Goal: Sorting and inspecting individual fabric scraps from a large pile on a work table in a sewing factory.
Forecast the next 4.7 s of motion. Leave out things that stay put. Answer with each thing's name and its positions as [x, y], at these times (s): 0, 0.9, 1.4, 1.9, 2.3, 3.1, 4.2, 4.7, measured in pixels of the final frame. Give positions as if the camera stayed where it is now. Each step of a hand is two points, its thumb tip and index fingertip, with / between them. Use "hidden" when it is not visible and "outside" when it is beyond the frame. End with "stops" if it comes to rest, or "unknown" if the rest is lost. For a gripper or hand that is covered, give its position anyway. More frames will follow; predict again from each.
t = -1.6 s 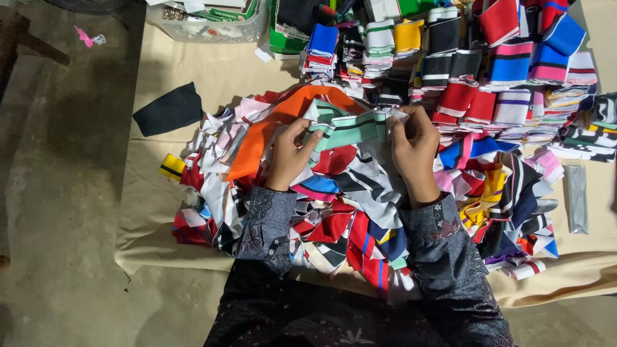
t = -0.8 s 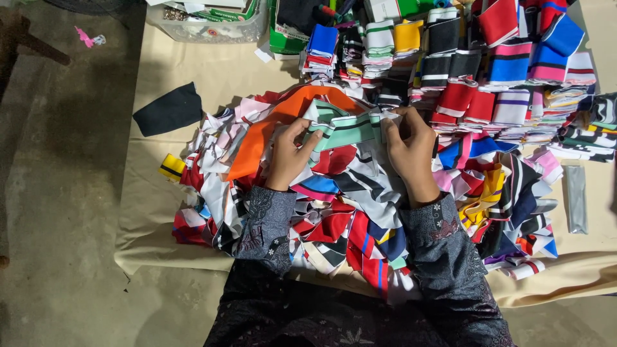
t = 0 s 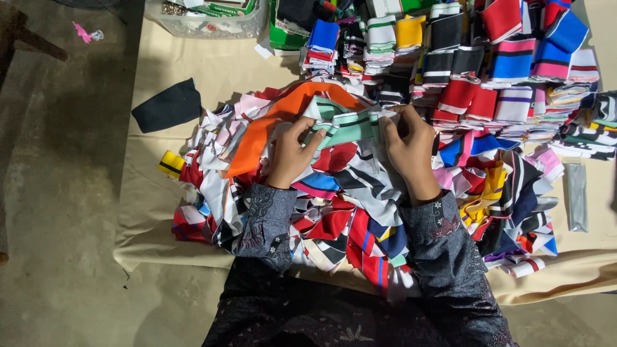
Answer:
left hand: [322, 128]/[319, 127] [346, 157]/[340, 140] [342, 146]/[336, 135] stops
right hand: [388, 121]/[388, 115] [380, 125]/[382, 119] [379, 124]/[379, 119] [378, 124]/[379, 119] [378, 125]/[379, 119] [377, 126]/[378, 121] [373, 133]/[375, 124] [391, 119]/[389, 116]

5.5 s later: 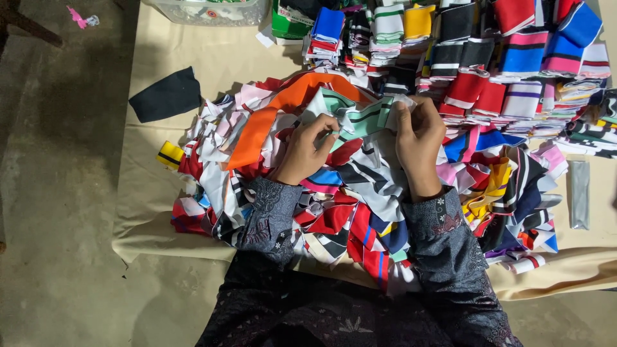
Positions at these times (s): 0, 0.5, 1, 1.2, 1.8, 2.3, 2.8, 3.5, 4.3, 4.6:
right hand: [400, 103]/[400, 102] [395, 107]/[395, 107] [383, 112]/[384, 115] [380, 114]/[381, 117] [379, 119]/[379, 118] [379, 119]/[378, 117] [377, 119]/[378, 117] [371, 126]/[374, 125] stops

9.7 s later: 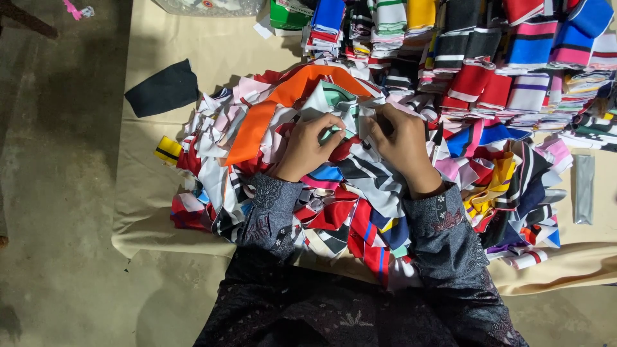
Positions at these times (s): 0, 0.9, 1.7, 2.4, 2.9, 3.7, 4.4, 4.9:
mint green fabric strip with black stripe: [351, 119] [351, 118] [349, 126] [347, 137] [363, 130] [372, 108] [401, 114] [387, 107]
left hand: [343, 132]/[344, 127] [343, 131]/[344, 127] [345, 133]/[350, 125] [356, 147]/[343, 136] [351, 140]/[332, 144] [306, 110]/[306, 100] [328, 138]/[322, 140] [313, 119]/[307, 119]
right hand: [369, 120]/[373, 117] [371, 121]/[373, 117] [353, 130]/[361, 132] [363, 128]/[365, 123] [405, 94]/[402, 94] [449, 100]/[445, 98] [512, 90]/[500, 90] [499, 89]/[488, 87]

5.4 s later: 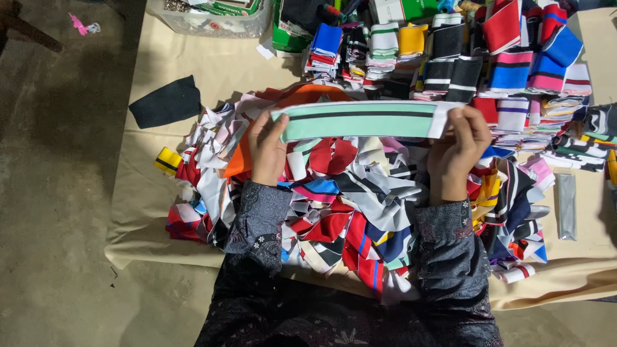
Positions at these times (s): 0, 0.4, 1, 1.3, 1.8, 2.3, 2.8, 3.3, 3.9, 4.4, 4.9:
mint green fabric strip with black stripe: [361, 120] [356, 126] [334, 122] [337, 127] [337, 126] [334, 130] [334, 130] [331, 127] [327, 124] [327, 124] [333, 125]
small thread snips: hidden hidden hidden hidden hidden [424, 159] [410, 134] [342, 142] [320, 159] [322, 156] [350, 151]
left hand: [286, 117]/[285, 110] [340, 159]/[348, 175] [327, 131]/[324, 129] [329, 134]/[317, 120] [329, 135]/[317, 113] [322, 134]/[330, 127] [325, 138]/[331, 130] [323, 130]/[332, 141] [313, 124]/[322, 120] [323, 129]/[323, 120] [318, 124]/[326, 125]
right hand: [461, 109]/[457, 109] [397, 116]/[404, 115] [374, 184]/[374, 163] [423, 162]/[432, 147] [440, 169]/[431, 148] [429, 174]/[418, 162] [415, 143]/[400, 133] [341, 138]/[325, 130] [331, 152]/[324, 146] [329, 145]/[334, 130] [355, 124]/[352, 125]

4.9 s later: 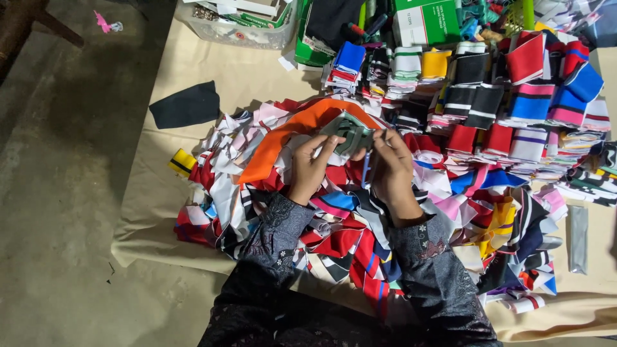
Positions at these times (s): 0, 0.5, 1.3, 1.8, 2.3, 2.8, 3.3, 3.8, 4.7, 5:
small thread snips: [366, 166] [365, 161] [356, 172] [358, 172] [357, 170] [360, 173] [354, 175] [355, 169] [364, 161] [362, 162]
left hand: [336, 136]/[343, 138] [349, 144]/[348, 139] [350, 156]/[353, 154] [352, 160]/[351, 163] [349, 154]/[350, 157] [349, 158]/[345, 156] [349, 151]/[345, 162] [349, 151]/[350, 154] [348, 149]/[351, 145] [351, 155]/[349, 146]
right hand: [372, 140]/[369, 141] [375, 141]/[352, 138] [354, 156]/[339, 162] [354, 154]/[345, 163] [356, 150]/[345, 164] [359, 157]/[344, 164] [362, 149]/[340, 170] [369, 141]/[344, 172] [383, 136]/[350, 156] [378, 138]/[346, 161]

